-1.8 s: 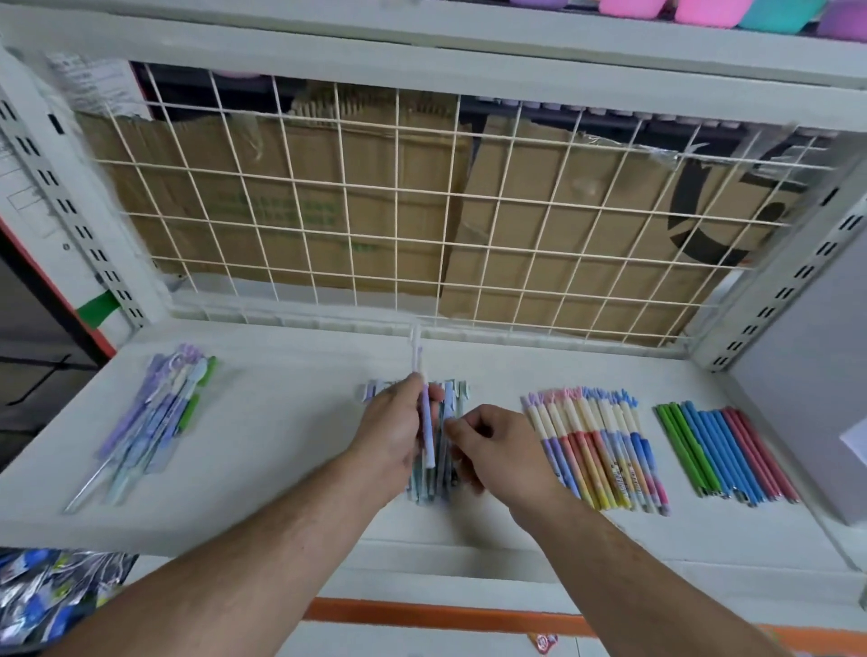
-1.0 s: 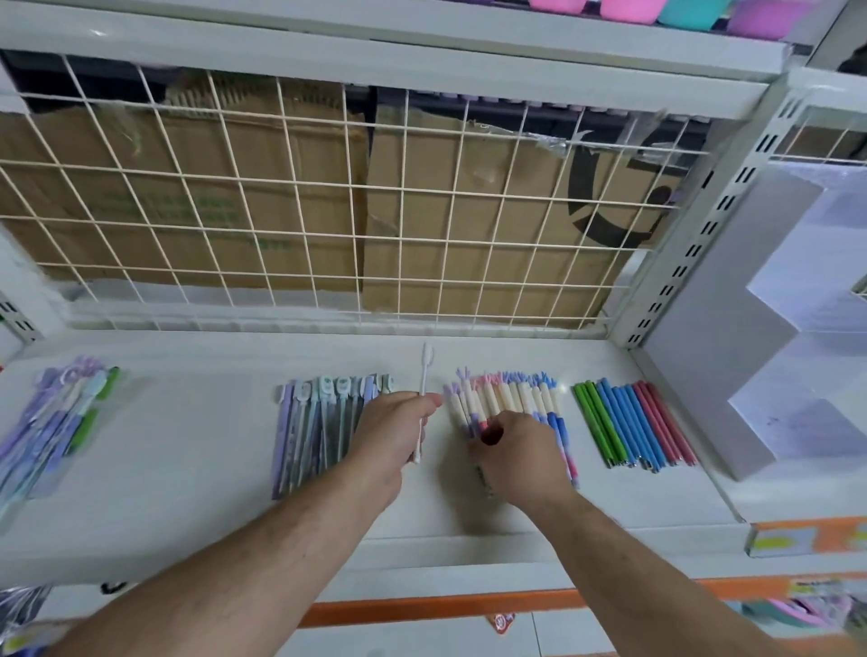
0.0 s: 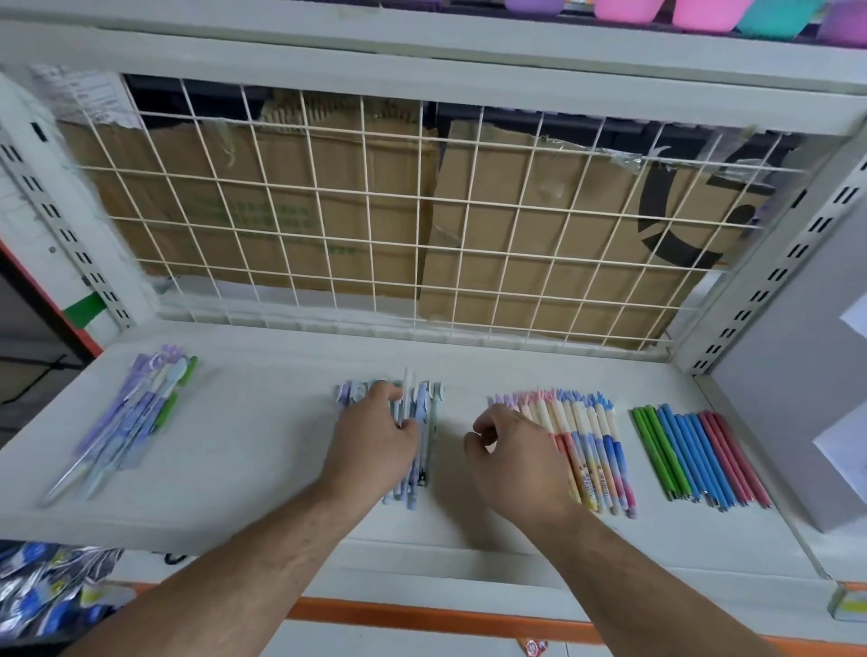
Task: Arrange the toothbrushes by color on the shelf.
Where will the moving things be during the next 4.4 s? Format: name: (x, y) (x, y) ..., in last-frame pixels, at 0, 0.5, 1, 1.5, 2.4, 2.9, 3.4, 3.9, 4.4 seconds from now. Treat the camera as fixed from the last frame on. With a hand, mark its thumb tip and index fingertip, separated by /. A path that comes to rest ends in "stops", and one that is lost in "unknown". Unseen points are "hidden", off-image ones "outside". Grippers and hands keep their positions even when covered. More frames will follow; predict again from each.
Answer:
green pens: (173, 396) (173, 396) (173, 396) (173, 396) (195, 368) (221, 375) (242, 372) (262, 373) (401, 403)
light blue toothbrush: hidden hidden hidden hidden (209, 384) (228, 387) (250, 383) (251, 396) (374, 431)
left hand: (403, 419)/(405, 398) (399, 417)/(393, 403) (381, 450)/(375, 443) (263, 431)/(259, 414) (172, 407)/(176, 388) (204, 410)/(199, 387) (206, 408)/(207, 395) (253, 404)/(255, 415) (402, 416)/(409, 424)
right hand: (471, 431)/(476, 433) (449, 431)/(452, 433) (419, 462)/(424, 444) (293, 440)/(298, 419) (216, 420)/(225, 407) (249, 432)/(256, 421) (293, 453)/(297, 440) (365, 477)/(368, 484) (418, 426)/(423, 456)

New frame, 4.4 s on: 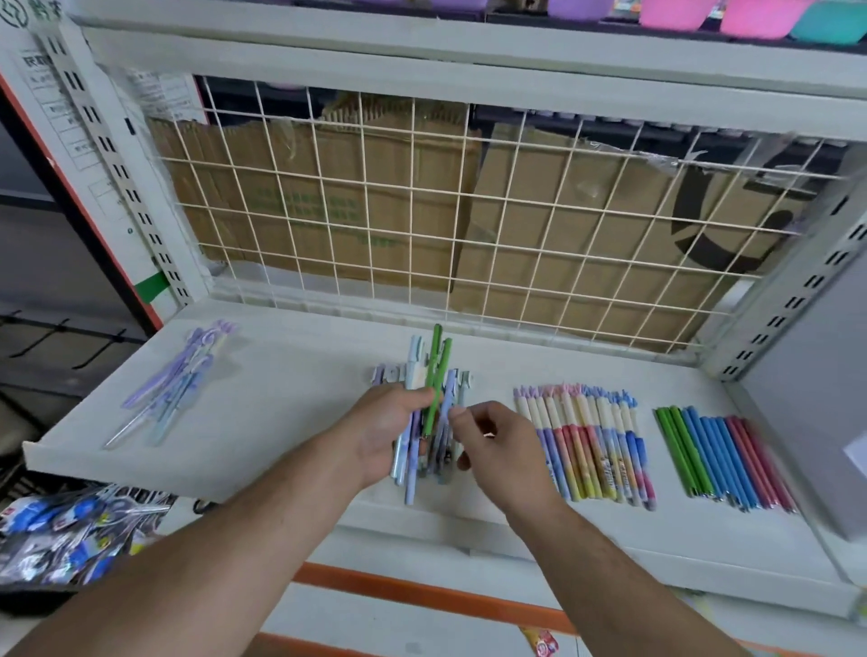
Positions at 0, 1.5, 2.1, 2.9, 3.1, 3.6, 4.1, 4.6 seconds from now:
green pens: (435, 382) (671, 422) (662, 422) (659, 451) stops
purple and cream pen: hidden (576, 453) (582, 459) (512, 437) (520, 433) (535, 429) (530, 459) hidden
purple and cream pen: hidden (567, 468) (567, 455) (501, 444) (480, 442) (476, 443) (506, 417) (501, 414)
light blue toothbrush: (408, 406) (583, 428) (571, 424) (496, 413) (474, 416) (471, 426) (487, 423) (480, 419)
left hand: (435, 395)/(441, 403) (606, 424)/(617, 437) (597, 412)/(619, 432) (524, 397)/(545, 407) (503, 404)/(520, 413) (492, 410)/(510, 421) (513, 398)/(536, 406) (498, 399)/(524, 414)
right hand: (450, 402)/(454, 431) (674, 436)/(683, 444) (658, 425)/(669, 429) (512, 425)/(518, 434) (521, 424)/(524, 430) (541, 425)/(550, 432) (509, 412)/(514, 433) (487, 419)/(500, 429)

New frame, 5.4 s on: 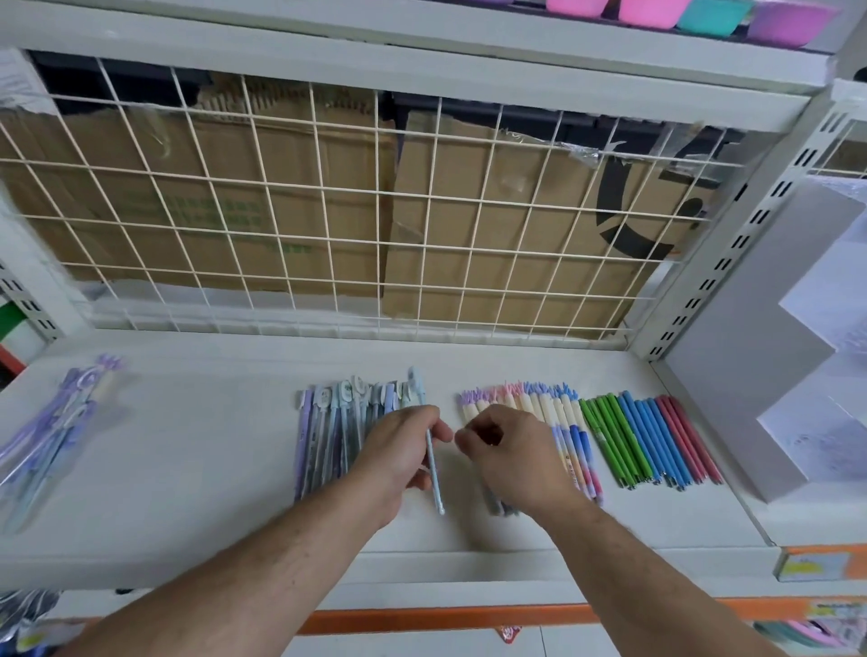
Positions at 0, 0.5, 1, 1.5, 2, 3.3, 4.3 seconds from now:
light blue toothbrush: (427, 442) (351, 430) (323, 443) hidden hidden hidden hidden
pair of purple and cream pens: hidden hidden hidden hidden (48, 407) (146, 392) (337, 399)
left hand: (434, 420)/(447, 441) (351, 429)/(354, 426) (303, 450)/(314, 445) (282, 449)/(279, 439) (171, 435)/(168, 423) (120, 427)/(135, 416) (350, 445)/(353, 444)
right hand: (459, 428)/(469, 440) (344, 449)/(357, 434) (335, 449)/(335, 450) (332, 450)/(337, 453) (225, 451)/(237, 428) (176, 435)/(189, 427) (326, 465)/(356, 469)

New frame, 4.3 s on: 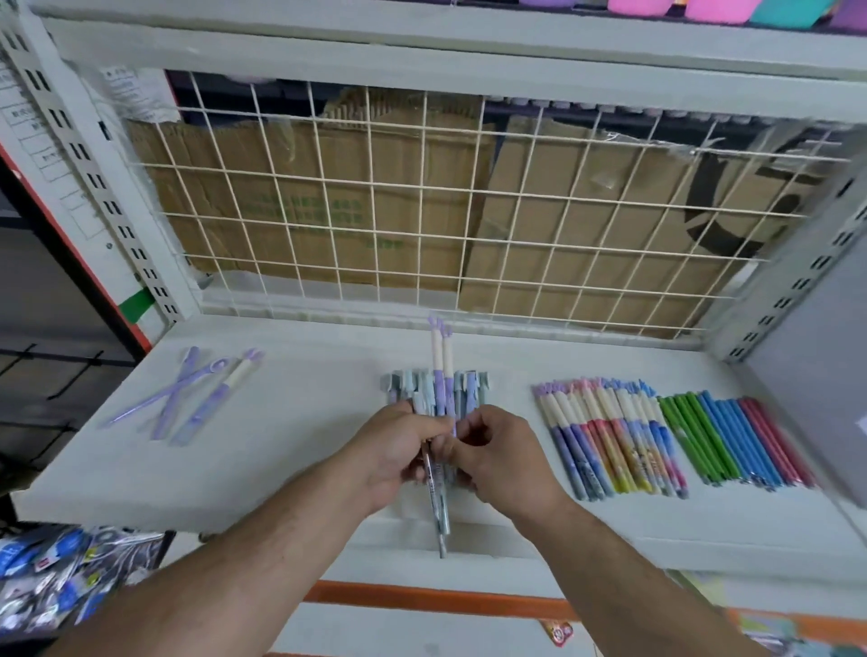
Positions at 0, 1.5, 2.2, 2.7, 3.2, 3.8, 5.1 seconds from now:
pair of purple and cream pens: (443, 379) (560, 428) (539, 424) (556, 436) stops
pair of pale toothbrushes: (433, 481) (513, 479) (505, 476) (510, 473) (490, 454) (406, 428) hidden
left hand: (449, 424)/(452, 423) (526, 447)/(528, 452) (520, 443)/(521, 446) (523, 436)/(525, 441) (489, 435)/(487, 424) (407, 390)/(398, 383) (269, 405)/(250, 382)
right hand: (432, 439)/(458, 445) (573, 454)/(582, 475) (556, 448)/(562, 463) (551, 446)/(575, 473) (474, 463)/(507, 475) (414, 433)/(441, 446) (317, 422)/(324, 406)

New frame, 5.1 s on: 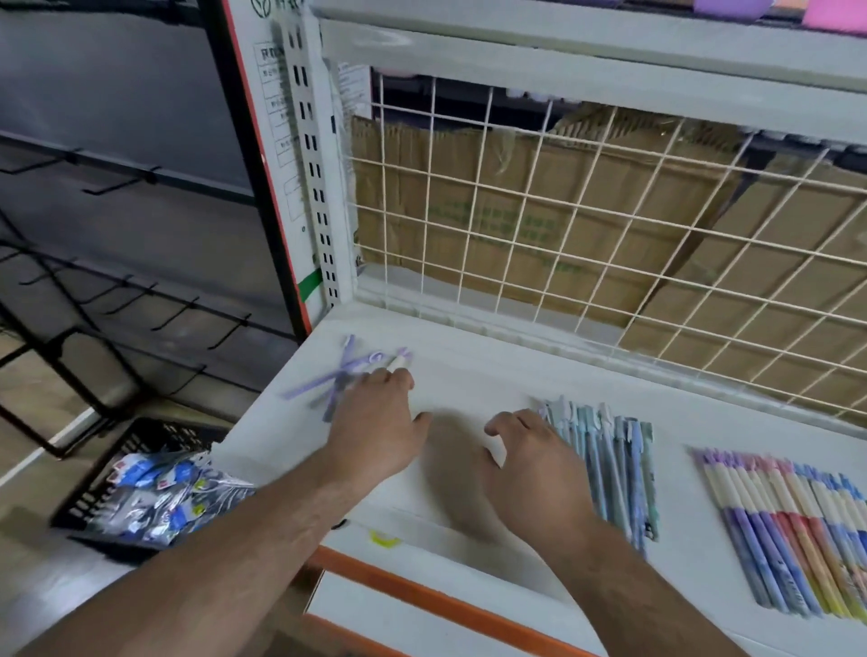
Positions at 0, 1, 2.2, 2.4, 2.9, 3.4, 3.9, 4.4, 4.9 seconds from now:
purple and cream pen: (396, 363) (411, 359) (756, 513) (745, 519) (736, 523) stops
thin purple toothbrush: (332, 375) (398, 361) (705, 547) (714, 552) (711, 542) (639, 490) (617, 459) (633, 447) (633, 454)
translucent purple pen: (340, 377) hidden (707, 563) (715, 564) (710, 552) (638, 488) (573, 454) (641, 455) (641, 455)
left hand: (427, 411)/(408, 382) (384, 377)/(381, 373) (707, 519)/(708, 540) (719, 526)/(708, 542) (709, 515)/(706, 532) (618, 490)/(622, 492) (578, 450)/(571, 441) (624, 455)/(622, 448) (602, 449)/(598, 439)
right hand: (480, 442)/(483, 425) (430, 410)/(439, 401) (761, 559)/(770, 565) (785, 568)/(787, 570) (743, 545)/(747, 557) (635, 524)/(649, 529) (603, 473)/(612, 479) (618, 477)/(629, 489) (641, 482)/(646, 483)

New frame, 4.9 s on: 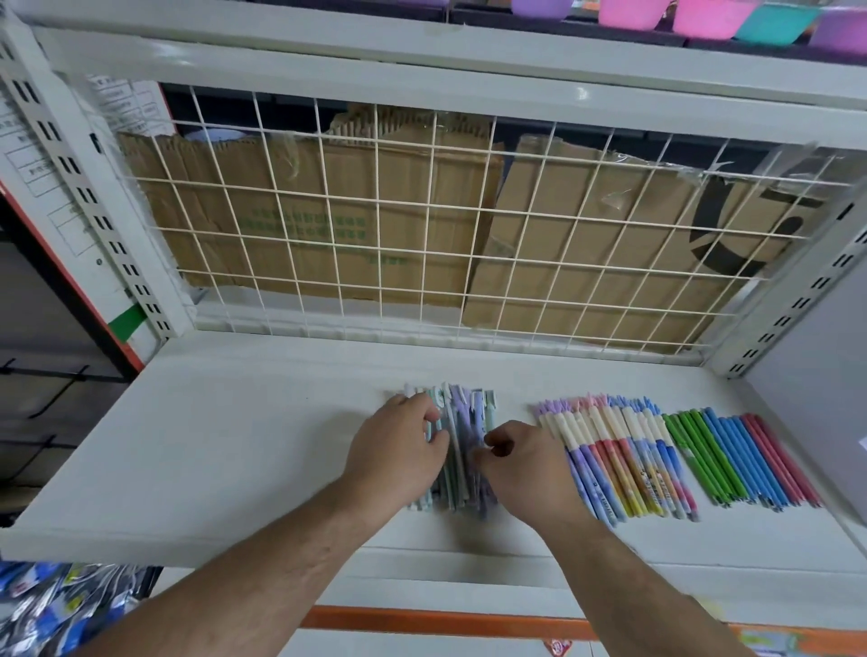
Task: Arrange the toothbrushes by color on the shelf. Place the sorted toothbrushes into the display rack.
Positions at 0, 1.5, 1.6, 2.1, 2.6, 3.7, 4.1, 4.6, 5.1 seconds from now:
pale lilac toothbrush: hidden (386, 410) (383, 409) (381, 420) (505, 458) outside outside outside outside
pale mint toothbrush: hidden hidden hidden (421, 433) (545, 470) outside outside outside outside
left hand: (439, 425)/(437, 417) (385, 431)/(382, 446) (384, 430)/(381, 446) (383, 435)/(374, 442) (508, 466)/(504, 483) outside outside outside outside
right hand: (480, 447)/(486, 447) (423, 458)/(424, 452) (425, 460)/(426, 456) (430, 456)/(430, 461) (551, 489)/(548, 495) outside outside outside outside

